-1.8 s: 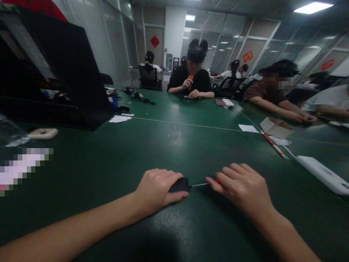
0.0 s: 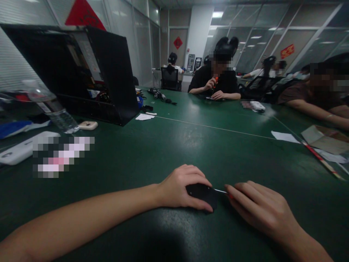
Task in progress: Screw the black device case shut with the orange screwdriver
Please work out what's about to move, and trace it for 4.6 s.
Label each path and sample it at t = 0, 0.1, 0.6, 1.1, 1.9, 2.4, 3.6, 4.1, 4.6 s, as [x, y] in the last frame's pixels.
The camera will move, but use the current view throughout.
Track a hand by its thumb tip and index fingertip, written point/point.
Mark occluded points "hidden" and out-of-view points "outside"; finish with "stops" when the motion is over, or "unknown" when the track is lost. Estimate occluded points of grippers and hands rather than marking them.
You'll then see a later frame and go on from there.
orange and black screwdriver: [228, 193] [222, 191] [217, 188] [216, 188] [226, 184] [225, 185] hidden [208, 178] [208, 178]
flat black case cover: [200, 192] [200, 193] [202, 191] [203, 192] [199, 168] [182, 151] [189, 156] [184, 154] [200, 188]
black case body with green circuit board: [202, 201] [202, 201] [203, 201] [203, 201] [203, 201] [203, 201] [206, 182] [203, 189] [209, 204]
left hand: [213, 213]/[211, 187] [214, 212]/[212, 186] [204, 208]/[211, 184] [205, 207]/[211, 185] [200, 170]/[202, 165] [178, 141]/[191, 147] [189, 150]/[197, 151] [181, 144]/[195, 147] [207, 203]/[215, 182]
right hand: [231, 193]/[226, 190] [229, 192]/[222, 187] [223, 192]/[214, 186] [225, 191]/[214, 183] [225, 185]/[220, 178] [221, 185]/[221, 182] [223, 185]/[216, 180] [211, 195]/[207, 180] [208, 193]/[200, 182]

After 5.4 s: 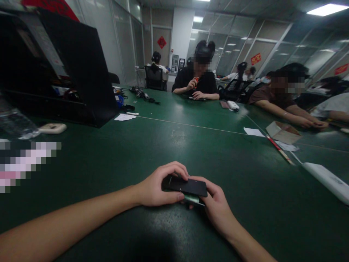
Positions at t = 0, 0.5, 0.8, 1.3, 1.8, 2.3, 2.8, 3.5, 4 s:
flat black case cover: [185, 186] [187, 177] [189, 176] [190, 177] [188, 176] [184, 176] [183, 175] [182, 172] [180, 171]
black case body with green circuit board: [189, 198] [186, 187] [188, 184] [188, 184] [187, 181] [182, 181] [181, 178] [181, 174] [179, 173]
left hand: [183, 199]/[188, 181] [180, 176]/[187, 169] [175, 167]/[183, 160] [177, 165]/[183, 161] [174, 163]/[181, 160] [185, 177]/[184, 163] [185, 175]/[178, 151] [187, 180]/[183, 159] [189, 186]/[186, 165]
right hand: [192, 186]/[185, 180] [197, 188]/[192, 167] [199, 182]/[195, 170] [197, 181]/[193, 168] [196, 177]/[192, 169] [192, 183]/[190, 172] [191, 181]/[188, 168] [187, 182]/[186, 168] [186, 186]/[187, 168]

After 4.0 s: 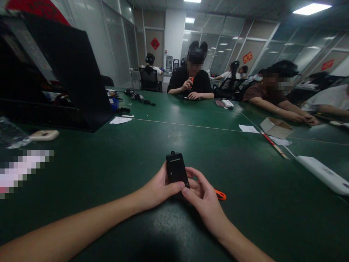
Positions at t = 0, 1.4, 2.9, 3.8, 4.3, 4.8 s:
orange and black screwdriver: [216, 193] [226, 176] [220, 178] [220, 176] [223, 180] [222, 179]
flat black case cover: [177, 172] [172, 159] [176, 160] [178, 162] [178, 163] [180, 166]
black case body with green circuit board: [177, 174] [168, 159] [170, 160] [171, 162] [172, 162] [174, 165]
left hand: [187, 186]/[183, 165] [179, 172]/[174, 165] [180, 174]/[176, 159] [180, 176]/[177, 159] [181, 177]/[177, 158] [182, 180]/[179, 158]
right hand: [184, 187]/[184, 169] [231, 177]/[247, 170] [224, 179]/[234, 163] [226, 175]/[233, 166] [228, 182]/[238, 177] [226, 186]/[236, 181]

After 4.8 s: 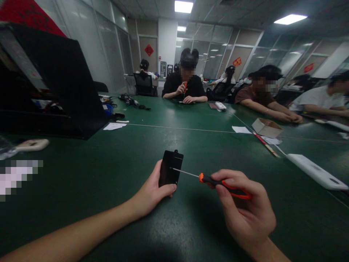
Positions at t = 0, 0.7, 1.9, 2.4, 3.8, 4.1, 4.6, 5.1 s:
orange and black screwdriver: [213, 181] [213, 177] [217, 184] [210, 185] [208, 180] [204, 180] [204, 179] [187, 186]
left hand: [176, 184]/[173, 162] [177, 185]/[173, 162] [178, 187]/[173, 161] [177, 183]/[173, 162] [176, 183]/[173, 163] [175, 181]/[172, 163] [175, 180]/[172, 162] [174, 177]/[172, 167]
right hand: [218, 188]/[226, 182] [220, 176]/[226, 174] [220, 187]/[228, 180] [214, 190]/[216, 181] [212, 186]/[214, 176] [210, 186]/[208, 181] [209, 186]/[207, 179] [189, 191]/[181, 175]

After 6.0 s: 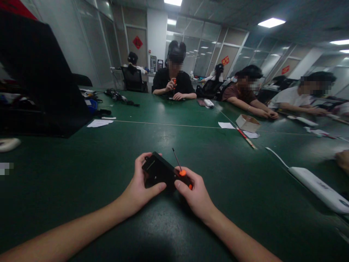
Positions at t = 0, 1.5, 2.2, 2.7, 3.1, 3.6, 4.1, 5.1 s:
orange and black screwdriver: [184, 175] [193, 181] [174, 182] [170, 180] [182, 171] [181, 180] stops
flat black case cover: [161, 171] [161, 189] [161, 189] [161, 190] [150, 182] [154, 189] [163, 209] [147, 186]
black case body with green circuit board: [158, 177] [162, 193] [163, 194] [163, 196] [159, 195] [162, 198] [168, 197] [174, 186]
left hand: [163, 180]/[154, 153] [170, 199]/[168, 182] [170, 201]/[169, 180] [170, 201]/[171, 180] [160, 197]/[162, 175] [164, 206]/[167, 179] [167, 227]/[173, 191] [149, 197]/[157, 169]
right hand: [173, 180]/[171, 173] [189, 175]/[200, 184] [180, 182]/[173, 174] [175, 182]/[169, 175] [185, 174]/[182, 170] [164, 215]/[168, 177] [164, 204]/[156, 187] [183, 168]/[165, 168]

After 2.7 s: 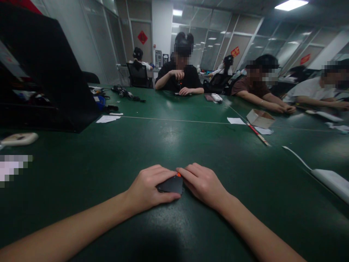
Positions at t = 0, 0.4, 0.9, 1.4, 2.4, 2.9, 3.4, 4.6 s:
orange and black screwdriver: [179, 175] [191, 167] [192, 175] stops
flat black case cover: [170, 185] [159, 177] [163, 184] [172, 204] [156, 180] [182, 210] [183, 215] [177, 187]
black case body with green circuit board: [171, 191] [167, 190] [171, 192] [177, 192] [183, 181] [181, 196] [184, 205] [177, 191]
left hand: [179, 196]/[179, 175] [169, 192]/[170, 170] [174, 201]/[176, 174] [177, 222]/[183, 186] [159, 191]/[166, 163] [178, 223]/[188, 199] [180, 230]/[188, 203] [166, 168]/[177, 160]
right hand: [183, 178]/[177, 171] [193, 170]/[189, 166] [173, 210]/[176, 172] [172, 199]/[164, 182] [192, 163]/[173, 163] [178, 182]/[167, 175] [174, 188]/[164, 185] [178, 182]/[168, 169]

